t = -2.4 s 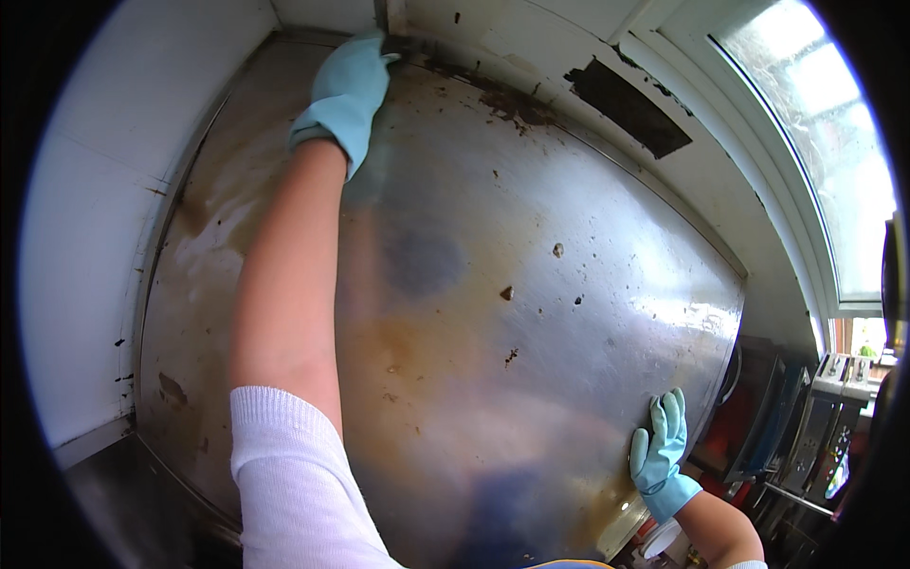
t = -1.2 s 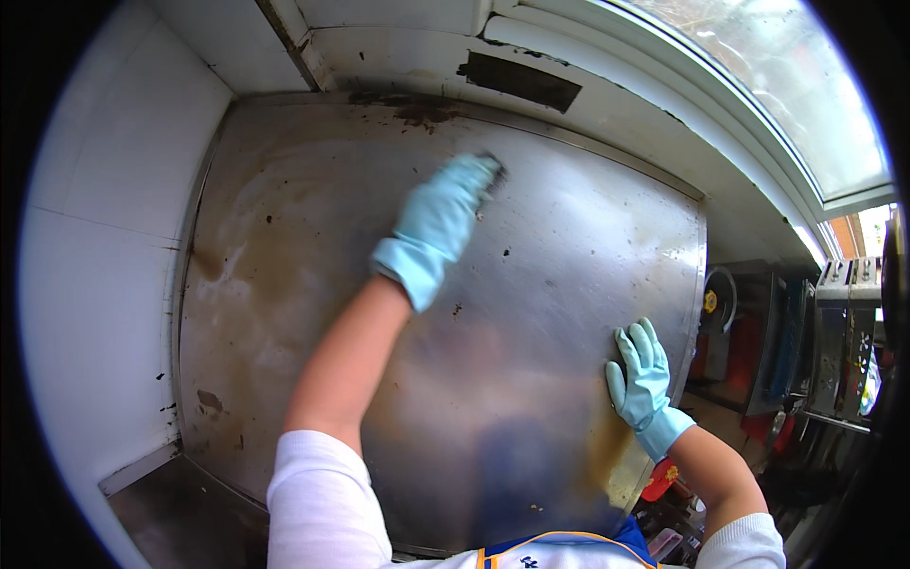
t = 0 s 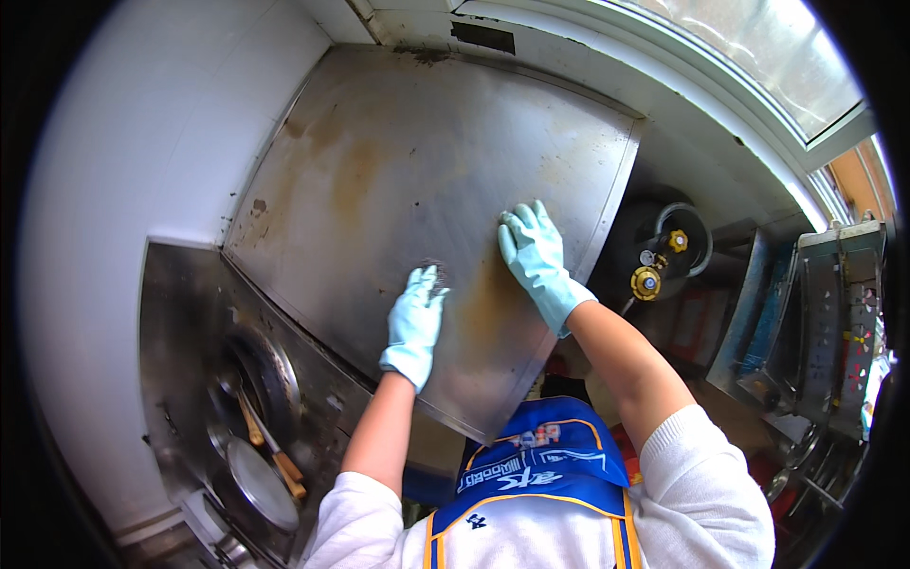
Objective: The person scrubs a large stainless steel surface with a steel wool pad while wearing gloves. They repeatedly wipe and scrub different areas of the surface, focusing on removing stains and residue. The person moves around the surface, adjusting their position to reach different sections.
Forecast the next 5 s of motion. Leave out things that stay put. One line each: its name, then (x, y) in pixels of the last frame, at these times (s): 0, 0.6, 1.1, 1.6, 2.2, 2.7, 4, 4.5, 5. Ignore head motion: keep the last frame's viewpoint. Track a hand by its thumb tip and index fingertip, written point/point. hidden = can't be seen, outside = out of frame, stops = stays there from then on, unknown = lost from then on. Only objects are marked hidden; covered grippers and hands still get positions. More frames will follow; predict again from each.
dark steel wool pad: (431, 270) (477, 244) (516, 221) (544, 256) hidden hidden hidden hidden hidden
left hand: (443, 292)/(432, 267) (404, 335)/(396, 326) (411, 322)/(385, 317) (401, 317)/(379, 316) (401, 314)/(379, 314) (401, 313)/(380, 312) (363, 246)/(342, 228) (367, 250)/(348, 236) (367, 251)/(349, 239)
right hand: (506, 229)/(507, 217) (444, 348)/(432, 330) (513, 212)/(526, 210) (548, 253)/(551, 250) (560, 258)/(559, 256) (564, 253)/(557, 247) (350, 62)/(356, 54) (316, 62)/(322, 57) (319, 65)/(323, 64)

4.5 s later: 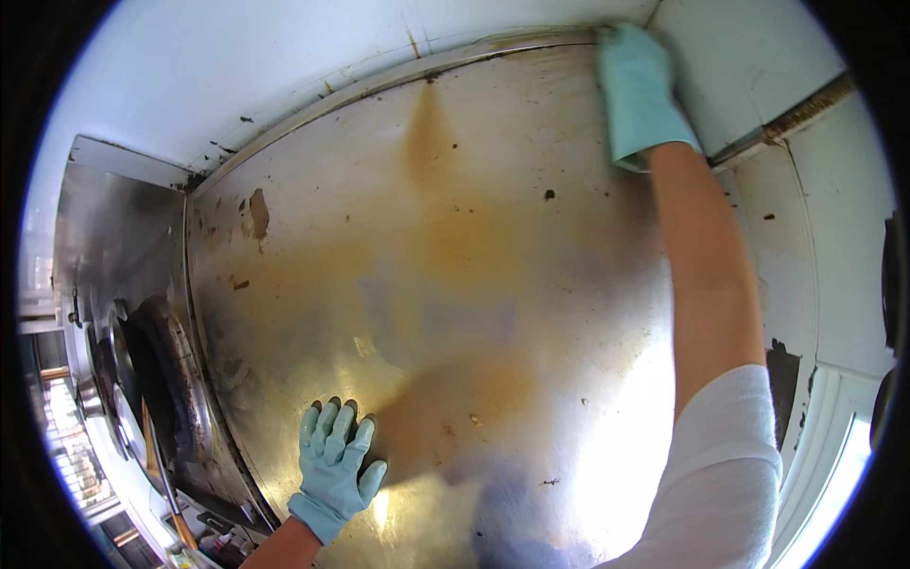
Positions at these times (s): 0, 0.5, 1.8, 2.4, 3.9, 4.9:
left hand: (379, 463)/(367, 419) (378, 465)/(365, 424) (374, 465)/(361, 425) (379, 463)/(365, 426) (379, 442)/(371, 404) (382, 431)/(372, 397)
right hand: (585, 23)/(597, 23) (582, 30)/(586, 34) (606, 31)/(616, 38) (574, 32)/(581, 40) (719, 113)/(718, 94) (622, 339)/(626, 306)

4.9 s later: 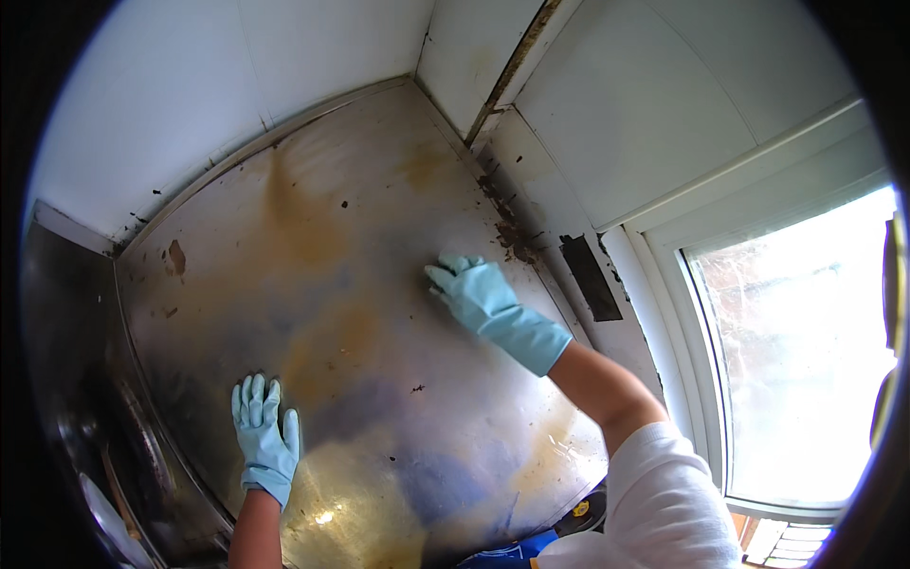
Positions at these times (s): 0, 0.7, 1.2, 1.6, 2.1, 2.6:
dark steel wool pad: hidden hidden (659, 24) (540, 294) (349, 498) (117, 529)
left hand: (290, 414)/(274, 384) (285, 411)/(271, 382) (289, 408)/(274, 380) (305, 394)/(288, 368) (249, 517)/(250, 503) (242, 515)/(249, 516)
right hand: (437, 292)/(432, 269) (655, 39)/(659, 28) (637, 78)/(634, 63) (538, 267)/(523, 256) (335, 475)/(312, 477) unknown

